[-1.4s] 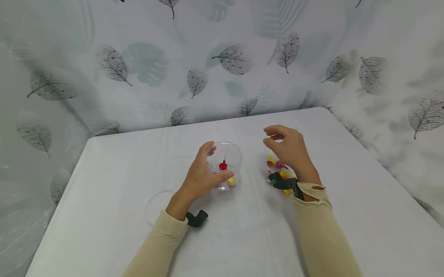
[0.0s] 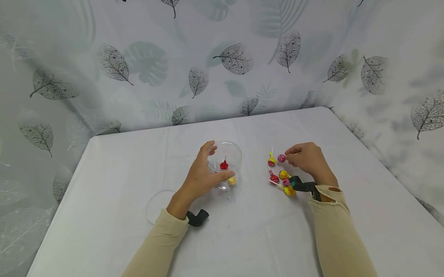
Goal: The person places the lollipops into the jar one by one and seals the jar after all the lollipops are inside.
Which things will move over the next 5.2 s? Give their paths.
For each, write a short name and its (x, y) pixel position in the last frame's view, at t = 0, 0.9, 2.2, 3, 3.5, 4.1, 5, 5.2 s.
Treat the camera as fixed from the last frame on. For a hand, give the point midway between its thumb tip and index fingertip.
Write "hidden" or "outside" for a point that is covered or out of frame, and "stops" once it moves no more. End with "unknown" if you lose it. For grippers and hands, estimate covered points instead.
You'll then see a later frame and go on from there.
pink lollipop: (282, 158) (278, 146) (272, 139) (265, 137) (256, 137) (243, 141) (233, 149) (232, 150)
right hand: (287, 156) (285, 143) (280, 136) (272, 134) (264, 135) (250, 140) (240, 147) (238, 148)

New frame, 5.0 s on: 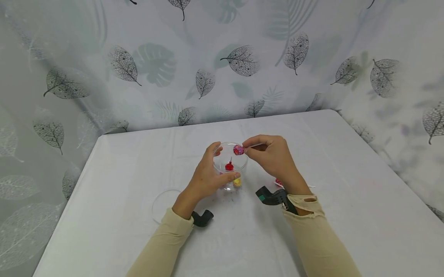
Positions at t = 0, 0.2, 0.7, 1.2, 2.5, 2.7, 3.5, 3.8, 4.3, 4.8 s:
pink lollipop: (239, 150) (238, 152) (235, 154) (231, 159) (237, 166) stops
yellow lollipop: (290, 177) (290, 177) (290, 177) (290, 177) (290, 177) (290, 177) (291, 176) (291, 168) (285, 156) (280, 151)
right hand: (246, 148) (245, 150) (241, 153) (236, 156) (290, 154) (297, 166) (300, 173) (299, 165) (295, 152) (291, 147)

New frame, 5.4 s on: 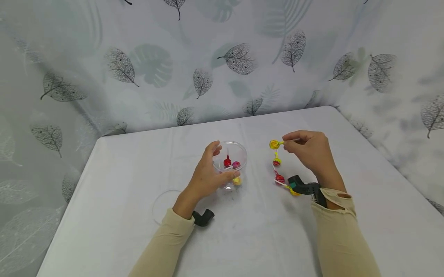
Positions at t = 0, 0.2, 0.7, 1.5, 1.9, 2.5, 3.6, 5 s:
yellow lollipop: (275, 144) (272, 142) (267, 142) (259, 140) (253, 141) (244, 145) (231, 158) hidden
right hand: (286, 140) (283, 139) (278, 138) (270, 136) (266, 137) (257, 141) (240, 153) (252, 145)

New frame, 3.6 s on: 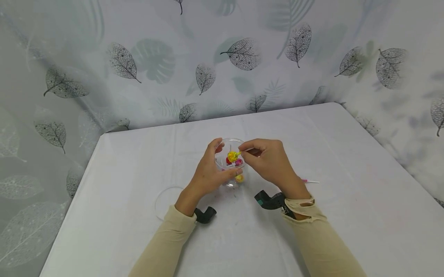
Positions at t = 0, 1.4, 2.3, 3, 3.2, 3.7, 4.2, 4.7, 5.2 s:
yellow lollipop: (233, 156) hidden (236, 166) stops
pink lollipop: (297, 180) (297, 180) (297, 180) (299, 179) (301, 179) (301, 169) (298, 163) (294, 157) (289, 152)
right hand: (242, 151) (255, 143) (306, 177) (308, 180) (308, 176) (309, 167) (307, 160) (304, 154) (299, 148)

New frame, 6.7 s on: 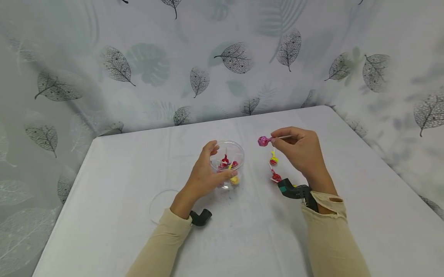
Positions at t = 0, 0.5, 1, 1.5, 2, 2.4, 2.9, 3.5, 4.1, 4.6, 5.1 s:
pink lollipop: (264, 141) (257, 143) (249, 145) (239, 152) (234, 157) (233, 160) hidden hidden hidden hidden hidden
right hand: (274, 137) (267, 139) (260, 142) (248, 148) (242, 153) (240, 155) (242, 147) (273, 143) (278, 148) stops

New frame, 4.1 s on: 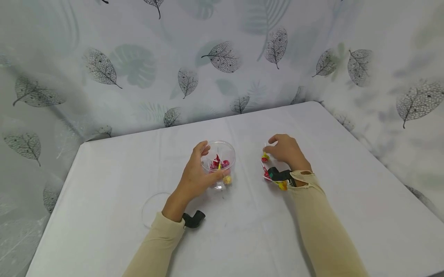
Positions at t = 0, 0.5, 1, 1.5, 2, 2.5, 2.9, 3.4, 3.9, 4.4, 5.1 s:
yellow and red lollipop: (265, 158) (264, 158) (266, 158) (265, 156) (264, 152) (263, 148) (261, 146) (257, 143) (255, 141) (253, 140) (248, 139)
right hand: (269, 146) (267, 148) (268, 146) (271, 146) (273, 144) (272, 141) (271, 140) (267, 137) (266, 135) (264, 133) (259, 133)

